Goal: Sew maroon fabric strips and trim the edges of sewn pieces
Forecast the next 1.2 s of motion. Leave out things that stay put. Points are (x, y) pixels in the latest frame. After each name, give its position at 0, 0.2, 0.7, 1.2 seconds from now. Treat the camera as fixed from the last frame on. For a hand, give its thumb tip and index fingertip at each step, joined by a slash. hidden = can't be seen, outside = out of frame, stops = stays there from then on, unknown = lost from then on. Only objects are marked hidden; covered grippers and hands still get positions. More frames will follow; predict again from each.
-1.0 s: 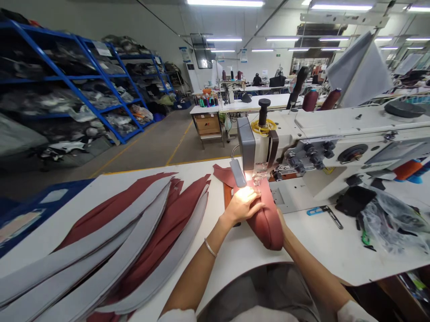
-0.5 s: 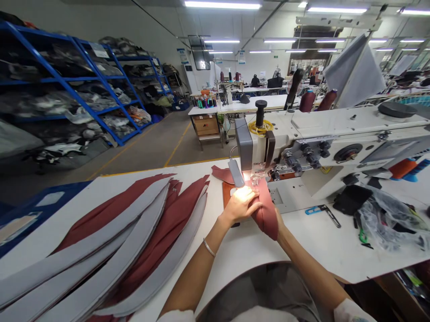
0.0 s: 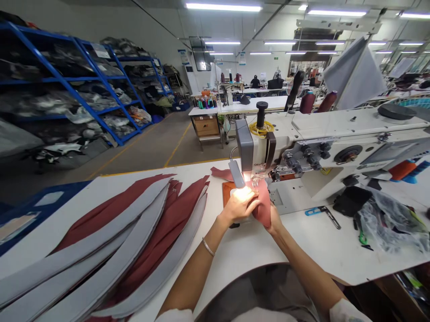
maroon fabric strip: (263, 206) (262, 202) (258, 191) (259, 189)

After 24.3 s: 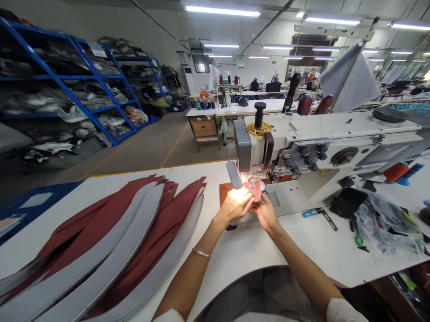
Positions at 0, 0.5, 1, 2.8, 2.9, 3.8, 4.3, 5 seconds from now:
maroon fabric strip: hidden hidden hidden hidden hidden (219, 239) (253, 257) (253, 253)
right hand: (254, 197)/(254, 197) (256, 196)/(260, 191) (260, 188)/(263, 192) (257, 195)/(258, 186) (258, 196)/(258, 185) (225, 224)/(227, 203) (254, 200)/(251, 193) (256, 197)/(251, 195)

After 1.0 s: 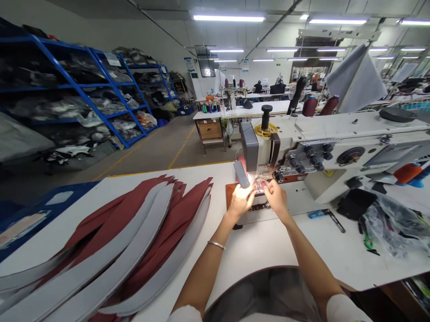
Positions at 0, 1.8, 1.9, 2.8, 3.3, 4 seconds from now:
maroon fabric strip: hidden hidden hidden (227, 236) (259, 255) (259, 251)
right hand: (266, 188)/(269, 192) (263, 195)/(264, 186) (264, 196)/(264, 186) (232, 222)/(234, 202) (260, 200)/(257, 193) (263, 196)/(258, 195)

